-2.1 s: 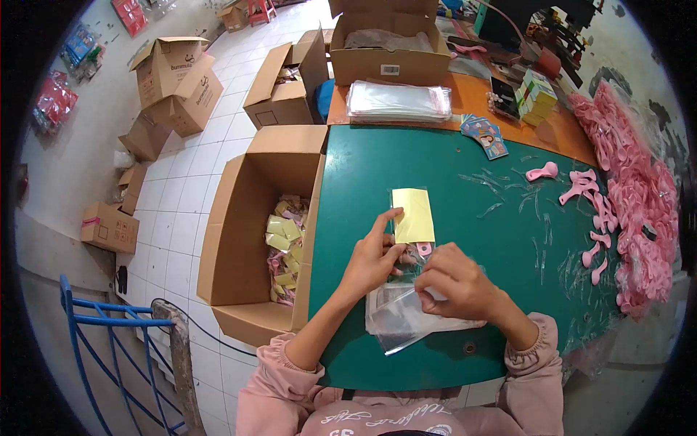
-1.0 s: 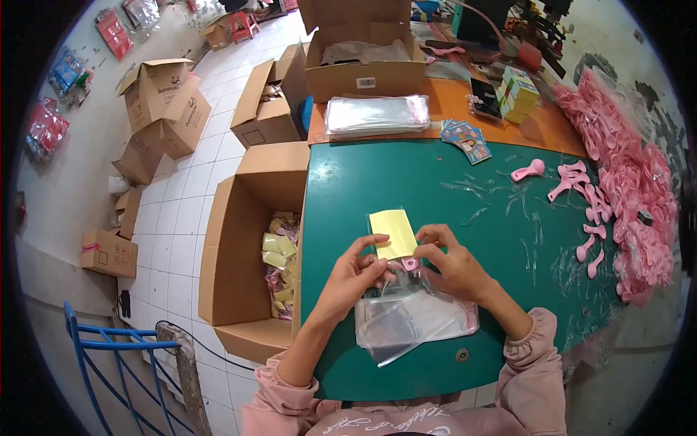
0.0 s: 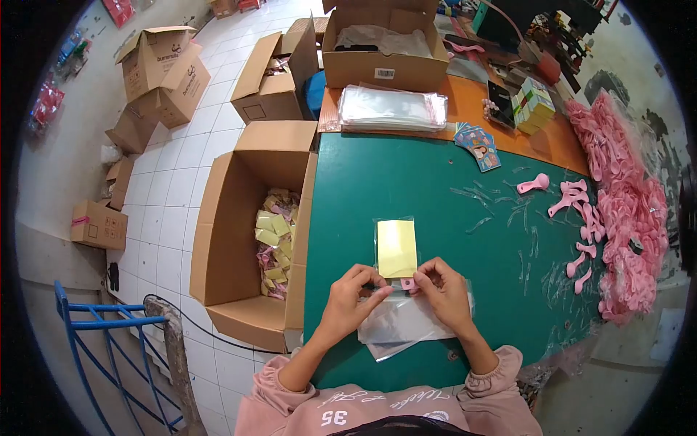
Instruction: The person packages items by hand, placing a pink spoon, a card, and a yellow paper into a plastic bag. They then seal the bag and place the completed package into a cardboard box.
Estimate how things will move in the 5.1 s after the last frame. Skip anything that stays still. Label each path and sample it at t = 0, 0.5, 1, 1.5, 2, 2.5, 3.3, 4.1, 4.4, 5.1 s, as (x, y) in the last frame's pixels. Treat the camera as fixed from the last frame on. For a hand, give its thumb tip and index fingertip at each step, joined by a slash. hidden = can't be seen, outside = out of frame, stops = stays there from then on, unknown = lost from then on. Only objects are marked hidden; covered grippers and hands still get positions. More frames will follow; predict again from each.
clear packet with yellow card and pink spoon: (396, 253) (397, 252) (268, 235) hidden hidden hidden hidden hidden hidden hidden
pink plastic spoon: (533, 184) (533, 184) (530, 185) (524, 201) stops
pink plastic spoon: hidden hidden hidden (565, 179) (530, 228) (476, 268) (465, 254) (423, 271) (398, 267) (422, 294)
clear plastic bag: hidden hidden hidden hidden (431, 306) (435, 300) (427, 299) (433, 263) (411, 268) (445, 280)
picture card with yellow back: hidden hidden hidden hidden hidden hidden hidden (489, 157) (490, 152) (469, 273)
left hand: (389, 291)/(381, 285) (381, 283)/(377, 268) (255, 262)/(246, 236) (324, 263)/(321, 243) (438, 289)/(442, 274) (435, 281)/(431, 273) (433, 269)/(432, 252) (417, 252)/(431, 255) (394, 262)/(416, 258) (430, 269)/(436, 268)
right hand: (416, 275)/(418, 276) (415, 274)/(418, 264) (531, 186)/(525, 178) (587, 174)/(583, 169) (549, 214)/(548, 205) (484, 253)/(491, 246) (480, 236)/(494, 227) (486, 153)/(495, 149) (499, 152)/(505, 141) (491, 266)/(482, 249)

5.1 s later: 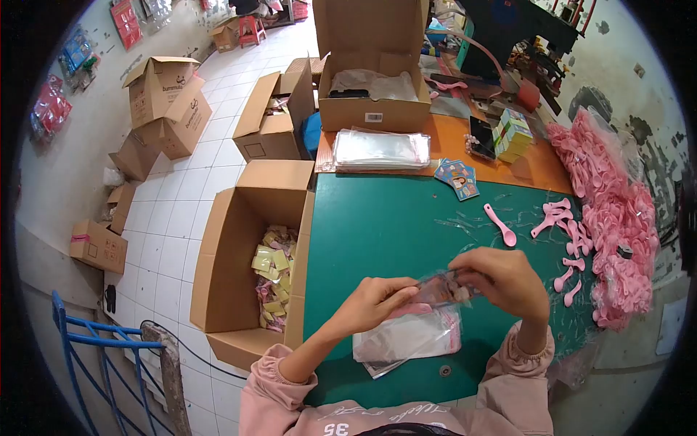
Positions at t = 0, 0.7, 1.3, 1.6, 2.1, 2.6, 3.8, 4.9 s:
pink plastic spoon: (408, 311) (420, 325) (427, 327) (424, 327) (419, 326) (414, 325) (416, 338) (411, 343)
clear plastic bag: (427, 296) (432, 313) (431, 319) (410, 300) (403, 299) (404, 305) (404, 316) (397, 316)
picture card with yellow back: (446, 288) (440, 305) (429, 312) (410, 287) (404, 289) (404, 293) (403, 305) (396, 311)
left hand: (413, 288)/(420, 289) (430, 312)/(426, 259) (400, 318)/(398, 269) (388, 329)/(378, 295) (377, 344)/(373, 313) (385, 337)/(378, 304) (389, 358)/(392, 340) (385, 347)/(384, 326)
right hand: (466, 280)/(456, 266) (439, 312)/(448, 300) (453, 321)/(454, 316) (421, 339)/(423, 311) (391, 356)/(394, 344) (391, 359)/(397, 353) (416, 351)/(422, 342) (415, 341)/(416, 327)

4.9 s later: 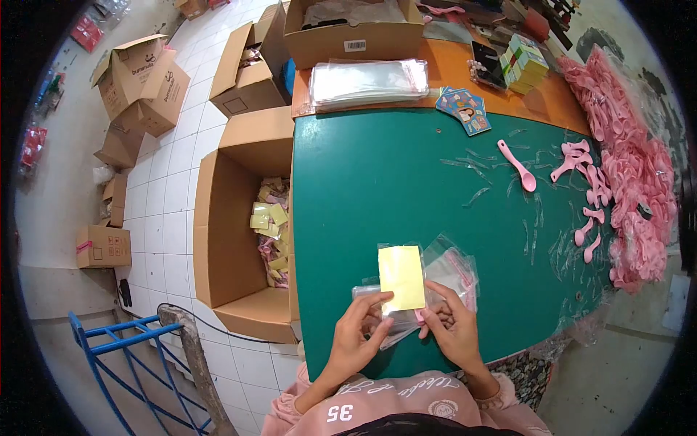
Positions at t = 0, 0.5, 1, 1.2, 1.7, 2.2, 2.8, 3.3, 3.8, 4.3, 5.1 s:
pink plastic spoon: (517, 165) (515, 158) (530, 154) (519, 164) (475, 218) (467, 224) (461, 222) (433, 253) (394, 235) (370, 275) (377, 286)
clear plastic bag: (402, 283) (250, 228) hidden hidden hidden hidden hidden hidden hidden hidden hidden
picture card with yellow back: (401, 277) (248, 226) hidden hidden hidden hidden hidden hidden hidden hidden hidden
clear plastic bag: hidden hidden (431, 287) (427, 287) (427, 292) (422, 289) (421, 283) (423, 285) (396, 233) (362, 266) (400, 260)
picture card with yellow back: hidden hidden hidden hidden hidden hidden hidden hidden (477, 113) (474, 118) (481, 215)
left hand: (390, 321)/(388, 296) (285, 272)/(264, 247) (432, 272)/(433, 248) (436, 258)/(431, 250) (436, 257)/(435, 258) (434, 255)/(434, 259) (428, 246)/(431, 242) (423, 237)/(433, 226) (381, 226)/(406, 227) (341, 272)/(380, 255) (390, 248)/(411, 245)
right hand: (424, 312)/(425, 294) (519, 167)/(520, 159) (529, 156)/(527, 143) (519, 159)/(512, 153) (481, 202)/(484, 176) (471, 211)/(475, 183) (472, 203)/(472, 182) (451, 223)/(450, 206) (473, 243)/(434, 186) (480, 119)/(486, 107) (515, 198)/(514, 173)

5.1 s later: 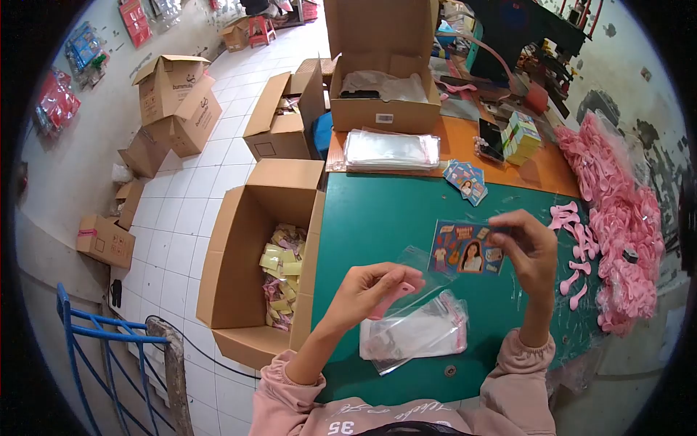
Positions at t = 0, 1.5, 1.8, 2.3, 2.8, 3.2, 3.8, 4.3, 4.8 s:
pink plastic spoon: (391, 298) (422, 326) (419, 330) (423, 314) (434, 285) (428, 285) (421, 284) stops
clear plastic bag: (408, 283) (439, 317) (432, 321) (433, 305) (438, 275) (413, 255) (413, 259) (406, 266) (410, 266)
picture card with yellow back: (467, 247) (457, 310) (449, 310) (433, 297) (432, 267) (414, 241) (414, 247) (406, 254) (410, 255)
left hand: (402, 272)/(417, 275) (436, 309)/(438, 309) (434, 312)/(441, 302) (431, 306)/(420, 249) (406, 285)/(399, 246) (390, 281)/(382, 262) (393, 291)/(386, 265) (390, 290)/(392, 263) (399, 297)/(410, 294)
right hand: (493, 239)/(492, 221) (457, 301)/(462, 290) (446, 302)/(454, 289) (439, 303)/(447, 296) (458, 267)/(463, 265) (422, 297)/(416, 275) (410, 307)/(413, 300) (435, 325)/(440, 316) (444, 305)/(447, 278)

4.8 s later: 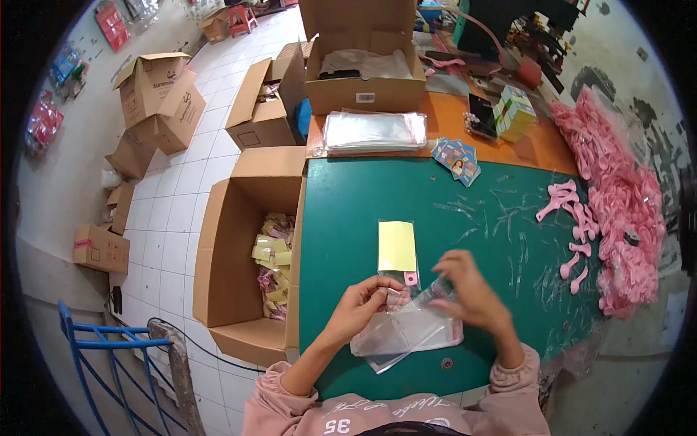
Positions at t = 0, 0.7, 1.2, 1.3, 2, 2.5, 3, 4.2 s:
pink plastic spoon: (411, 277) (415, 290) (415, 290) (414, 291) (270, 281) hidden hidden hidden
pink plastic spoon: (549, 207) (549, 207) (549, 207) (549, 207) (549, 207) (566, 204) (548, 209) (495, 227)
clear plastic bag: (397, 257) (399, 265) (398, 264) (397, 265) (256, 264) hidden hidden hidden
picture card with yellow back: (396, 246) (398, 258) (398, 259) (396, 260) (252, 259) hidden hidden hidden
left hand: (387, 291)/(399, 287) (391, 305)/(385, 297) (388, 294)/(379, 289) (387, 296)/(379, 290) (247, 284)/(239, 263) (241, 287)/(235, 274) (432, 301)/(435, 271) (421, 284)/(419, 278)
right hand: (437, 298)/(439, 270) (421, 295)/(425, 291) (420, 283)/(427, 281) (420, 285)/(425, 281) (562, 198)/(559, 192) (562, 202)/(563, 199) (546, 212)/(555, 191) (514, 208)/(515, 203)

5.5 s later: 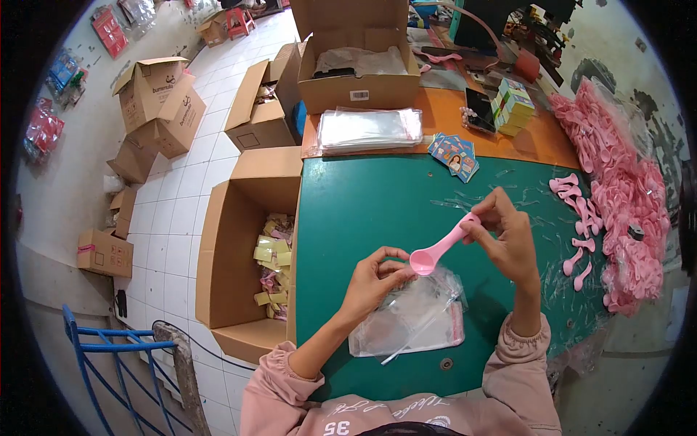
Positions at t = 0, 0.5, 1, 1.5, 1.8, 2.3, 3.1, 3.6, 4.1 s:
pink plastic spoon: (444, 243) (425, 260) (388, 273) (396, 277) (386, 288) (391, 295) (405, 335) (386, 334) hidden
clear plastic bag: (405, 308) (404, 308) (393, 281) (402, 286) (397, 287) (404, 286) (418, 326) (398, 333) (392, 296)
picture card with yellow back: hidden hidden (466, 163) (463, 167) (464, 166) (443, 257) (428, 328) (391, 328) (385, 279)
left hand: (410, 270)/(408, 257) (406, 265)/(409, 255) (385, 249)/(405, 256) (382, 271)/(405, 271) (366, 269)/(387, 273) (385, 263)/(403, 265) (418, 311)/(428, 271) (360, 339)/(358, 286) (368, 329)/(359, 291)
right hand: (467, 221)/(479, 216) (444, 242)/(452, 234) (420, 290)/(418, 274) (473, 166)/(484, 155) (474, 161)/(479, 159) (484, 242)/(466, 222) (431, 321)/(437, 305) (416, 329)/(431, 324) (406, 331)/(410, 307)

